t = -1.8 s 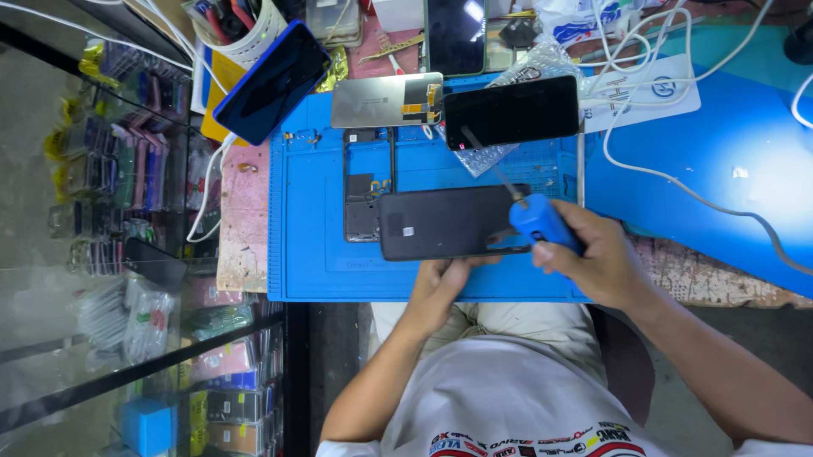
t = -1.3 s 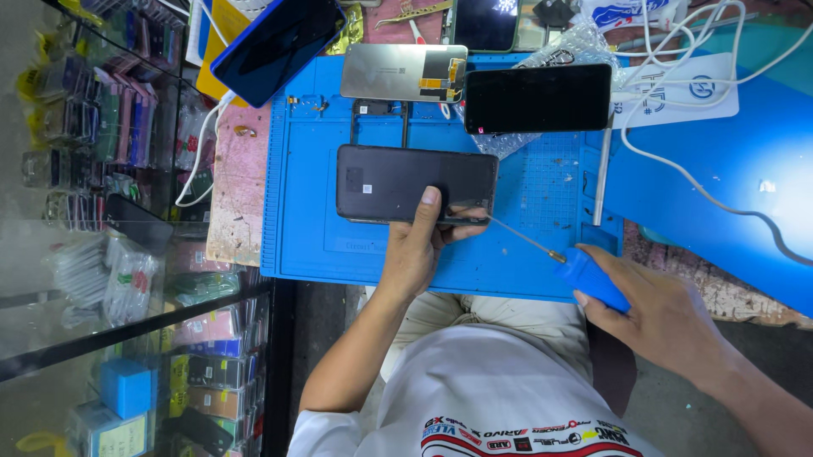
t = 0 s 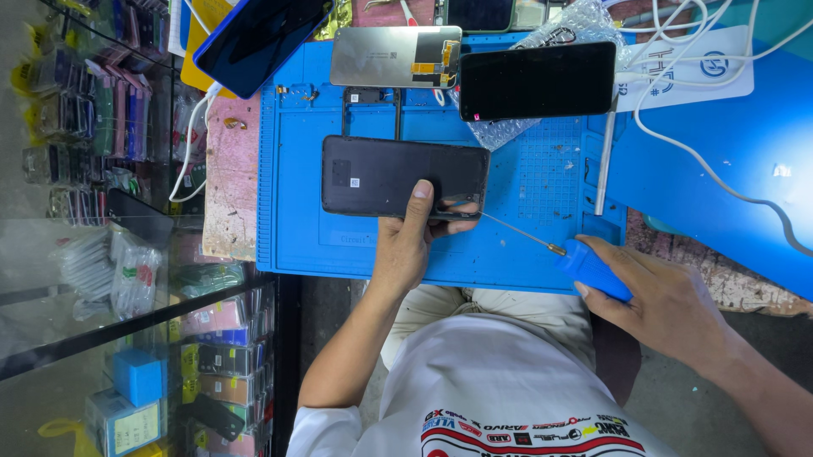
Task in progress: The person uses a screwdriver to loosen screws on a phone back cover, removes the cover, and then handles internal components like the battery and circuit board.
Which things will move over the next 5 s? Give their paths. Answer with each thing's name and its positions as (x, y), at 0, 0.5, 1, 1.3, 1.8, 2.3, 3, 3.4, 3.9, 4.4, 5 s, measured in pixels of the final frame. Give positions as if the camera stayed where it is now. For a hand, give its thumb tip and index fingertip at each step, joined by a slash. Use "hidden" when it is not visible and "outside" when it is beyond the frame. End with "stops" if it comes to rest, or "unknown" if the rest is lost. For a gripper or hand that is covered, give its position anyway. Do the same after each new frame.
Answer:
black phone back cover: (405, 178) (405, 181) (413, 185) (404, 187) (414, 184) (460, 211) (398, 195) (389, 187) (385, 199) stops
blue electric screwdriver: (594, 270) (594, 268) (594, 266) (592, 268) (616, 263) (575, 231) (606, 182) (585, 259) (576, 258) stops
left hand: (422, 183)/(452, 179) (422, 186)/(452, 183) (429, 192)/(456, 189) (424, 191)/(454, 185) (458, 204)/(467, 191) (512, 226)/(528, 194) (450, 206)/(448, 159) (435, 190)/(434, 148) (425, 179)/(410, 136) stops
right hand: (579, 297)/(583, 242) (578, 294)/(584, 240) (579, 292)/(585, 238) (578, 295)/(583, 240) (595, 281)/(610, 229) (557, 255)/(570, 203) (574, 207)/(605, 150) (568, 285)/(573, 221) (560, 281)/(565, 228) stops

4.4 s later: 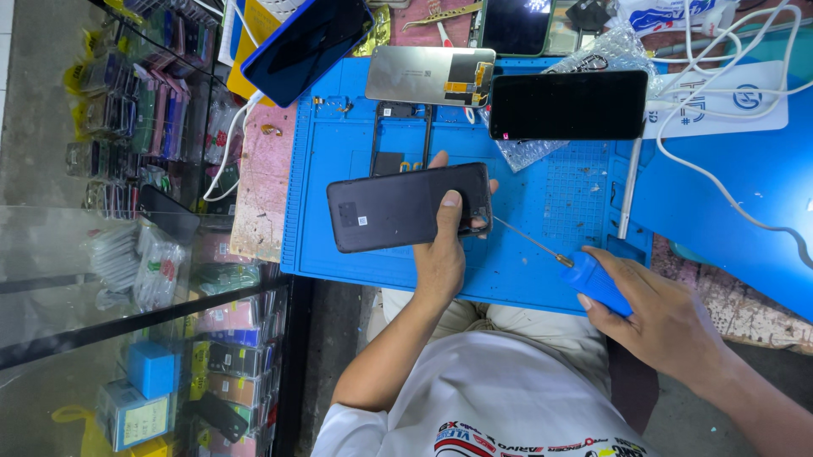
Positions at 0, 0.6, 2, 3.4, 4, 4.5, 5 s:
black phone back cover: (409, 207) (410, 211) (422, 218) (418, 215) (417, 214) (421, 213) (439, 215)
left hand: (451, 192)/(442, 151) (453, 196)/(442, 155) (468, 203)/(458, 163) (465, 218)/(471, 183) (463, 223)/(468, 191) (467, 228)/(478, 202) (480, 240)/(491, 217)

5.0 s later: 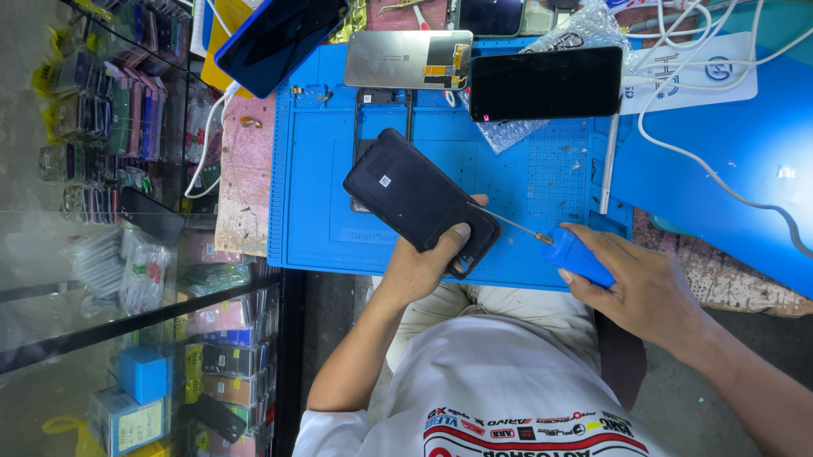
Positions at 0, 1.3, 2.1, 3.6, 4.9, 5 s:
black phone back cover: (422, 203) (443, 188) (465, 215) (401, 185) (448, 208) (453, 212)
blue electric screwdriver: (581, 258) (591, 260) (593, 238) (593, 258) (604, 254) (604, 252)
left hand: (464, 226)/(474, 203) (376, 185)/(482, 178) (413, 194)/(506, 186) (456, 214)/(462, 172) (487, 251)/(502, 219) (491, 254)/(507, 221)
right hand: (562, 279)/(566, 229) (573, 279)/(584, 223) (576, 254)/(592, 198) (575, 283)/(579, 223) (577, 275)/(579, 214) (577, 272)/(578, 211)

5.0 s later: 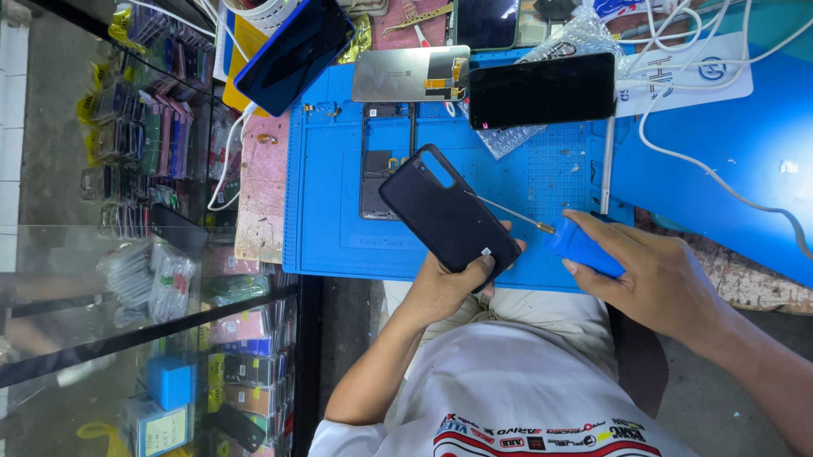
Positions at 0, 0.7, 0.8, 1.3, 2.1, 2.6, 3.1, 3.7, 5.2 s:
black phone back cover: (450, 217) (474, 230) (478, 235) (482, 236) (498, 232) (498, 232) (498, 232) (507, 233) (620, 203)
blue electric screwdriver: (586, 248) (590, 234) (595, 227) (635, 222) (597, 405) (793, 426) outside outside outside
left hand: (488, 258)/(503, 225) (504, 281)/(525, 249) (504, 286)/(525, 257) (494, 284)/(495, 259) (473, 386)/(468, 366) (362, 336)/(356, 337) (405, 340)/(397, 307) (500, 249)/(469, 215) (557, 266)/(550, 200)
right hand: (572, 273)/(571, 214) (574, 254)/(577, 197) (579, 249)/(582, 193) (617, 242)/(636, 185) (612, 423)/(579, 358) (782, 452)/(797, 394) (764, 279)/(784, 262) (583, 325)/(586, 307) (602, 250)/(604, 217)

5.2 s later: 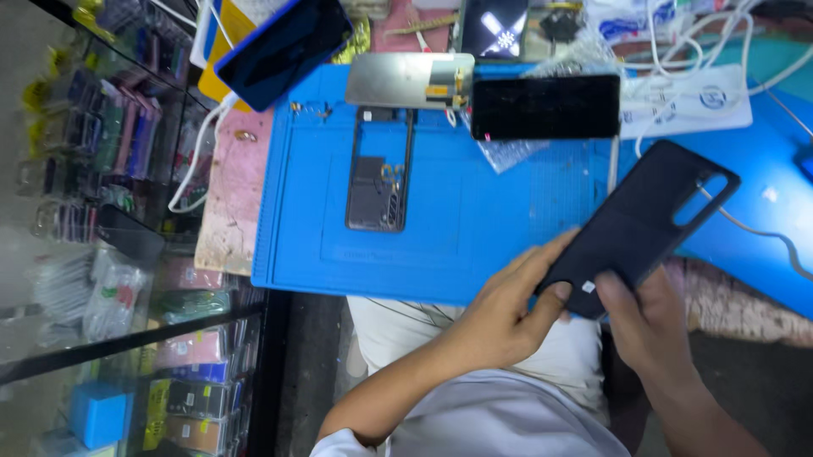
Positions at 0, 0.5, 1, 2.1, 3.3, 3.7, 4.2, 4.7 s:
black phone back cover: (639, 228) (551, 157) (496, 178) (277, 201) stops
black phone midframe: (380, 169) (380, 169) (380, 169) (380, 169) (380, 169) (380, 169) (380, 169) (359, 172)
phone body with screen and battery: (545, 107) (545, 107) (545, 107) (535, 104) (487, 234) (475, 246) (478, 233) (478, 234)
bubble wrap sleeve: (540, 114) (540, 114) (540, 114) (534, 112) (479, 236) (463, 236) stops
left hand: (562, 291)/(552, 223) (385, 358)/(366, 329) (442, 267)/(394, 236) (370, 210)/(328, 163) (436, 299)/(425, 277) (437, 291)/(423, 260) (423, 271)/(401, 239) (387, 233)/(328, 184)
right hand: (604, 275)/(603, 241) (563, 200)/(569, 168) (528, 208)/(520, 190) (548, 126)/(566, 60) (516, 245)/(511, 238) (497, 281)/(486, 247) (519, 268)/(506, 240) (518, 264)/(505, 243)

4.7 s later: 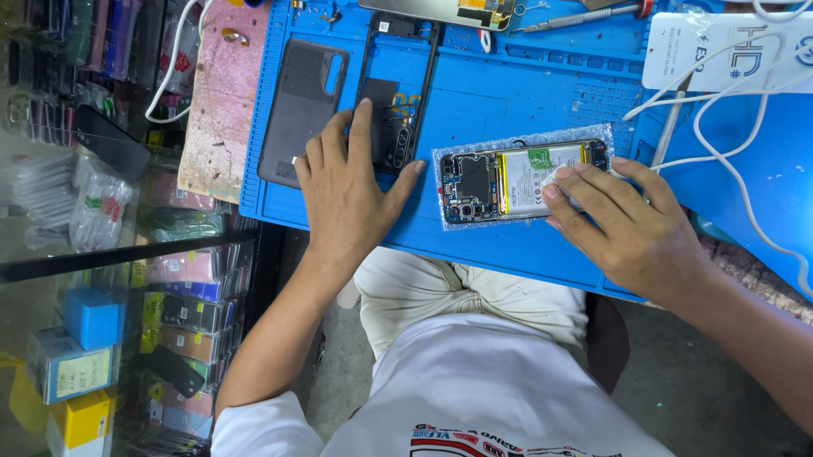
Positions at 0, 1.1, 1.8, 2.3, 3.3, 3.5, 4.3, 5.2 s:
black phone midframe: (395, 94) (423, 92) (485, 154) (521, 163) (521, 168) (522, 164) (524, 162) (530, 168)
left hand: (417, 170)/(360, 101) (358, 137)/(386, 98) (444, 161)/(443, 140) (368, 103)/(359, 83) (464, 222)/(462, 140) (467, 214)/(460, 126) (493, 222)/(494, 197) (477, 229)/(499, 204)
right hand: (560, 223)/(551, 197) (505, 107)/(516, 35) (523, 192)/(518, 171) (550, 208)/(549, 192) (526, 224)/(508, 196) (528, 214)/(512, 191) (529, 206)/(517, 189) (535, 215)/(523, 196)

